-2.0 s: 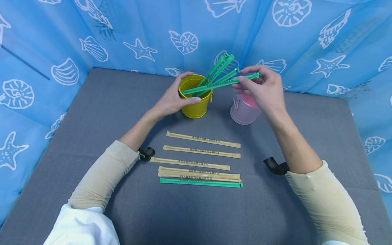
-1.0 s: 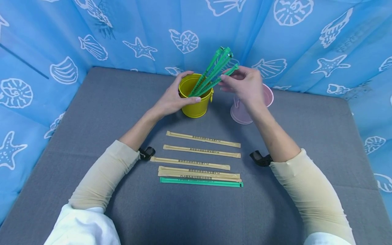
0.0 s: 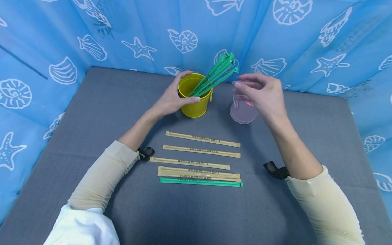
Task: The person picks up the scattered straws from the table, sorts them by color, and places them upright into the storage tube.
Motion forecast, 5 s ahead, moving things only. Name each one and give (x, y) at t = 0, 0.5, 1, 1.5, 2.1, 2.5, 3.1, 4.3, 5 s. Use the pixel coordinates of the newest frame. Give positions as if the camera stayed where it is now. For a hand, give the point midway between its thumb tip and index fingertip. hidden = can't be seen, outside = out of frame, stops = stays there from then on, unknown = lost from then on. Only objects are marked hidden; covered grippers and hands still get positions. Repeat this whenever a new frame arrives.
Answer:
green wrapped straw: (200, 182) (200, 182) (200, 182) (200, 182) (200, 182) (201, 183) (203, 185) (209, 150) (226, 100)
right hand: (240, 81) (245, 108) (243, 138) (234, 165) (226, 181) (220, 184) (222, 186) (235, 154) (254, 104)

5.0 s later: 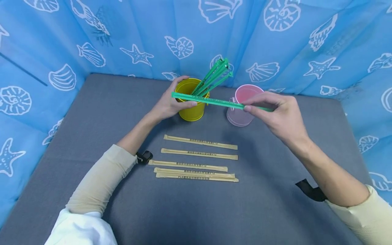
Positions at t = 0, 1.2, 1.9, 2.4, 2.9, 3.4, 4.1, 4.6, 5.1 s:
green wrapped straw: (221, 103) (210, 85) (209, 82) (212, 84) stops
tan wrapped straw: (201, 142) (201, 142) (201, 142) (201, 142) (201, 142) (201, 142) (201, 142) (200, 142) (198, 129)
left hand: (196, 90) (195, 89) (195, 89) (190, 90) (180, 107) (180, 127) (185, 138) (184, 138) (181, 128)
right hand: (248, 107) (225, 74) (222, 70) (230, 73) (252, 80) (264, 88) (260, 98) stops

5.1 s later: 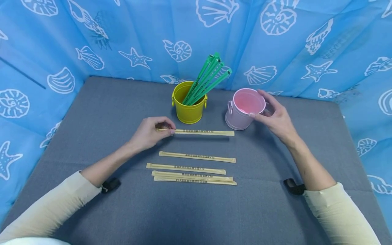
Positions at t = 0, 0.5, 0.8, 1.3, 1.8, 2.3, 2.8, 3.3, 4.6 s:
tan wrapped straw: (195, 132) (198, 112) (201, 104) (214, 99) (226, 96) (229, 97) stops
left hand: (179, 131) (178, 113) (184, 102) (201, 95) (213, 92) (224, 90) (232, 91) (217, 88) (182, 139)

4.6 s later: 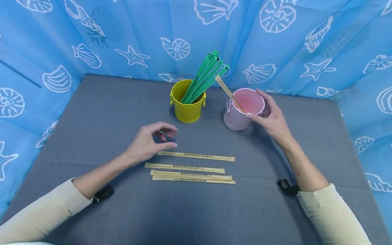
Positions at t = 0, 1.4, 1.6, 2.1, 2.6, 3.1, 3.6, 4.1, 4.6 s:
tan wrapped straw: (197, 156) (198, 154) (197, 148) (202, 133) (203, 109) (207, 97) (222, 93) (227, 92) (230, 93)
left hand: (181, 138) (185, 150) (186, 145) (186, 127) (188, 107) (195, 93) (210, 88) (217, 83) (223, 80)

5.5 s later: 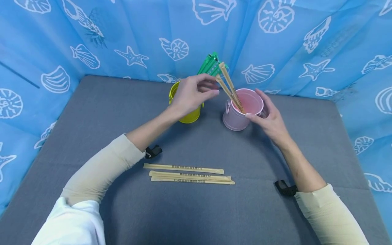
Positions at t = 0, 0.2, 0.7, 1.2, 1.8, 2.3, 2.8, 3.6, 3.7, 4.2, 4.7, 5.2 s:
tan wrapped straw: (184, 168) (184, 168) (184, 168) (184, 168) (184, 168) (184, 169) (188, 168) (187, 148) (187, 143) (193, 117) (205, 95) (214, 94)
left hand: (222, 88) (215, 90) (197, 116) (183, 140) (172, 160) (171, 165) (172, 164) (172, 137) (172, 132) (177, 109) (190, 90) (203, 88)

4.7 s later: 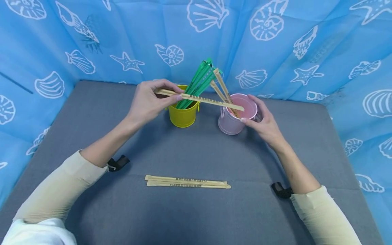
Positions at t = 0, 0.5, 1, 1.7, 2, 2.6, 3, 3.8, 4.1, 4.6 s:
tan wrapped straw: (200, 99) (208, 98) (221, 101) stops
left hand: (185, 95) (198, 93) (212, 92) (222, 92) (211, 94) (192, 120) (178, 144) (166, 175) (166, 177) (167, 173)

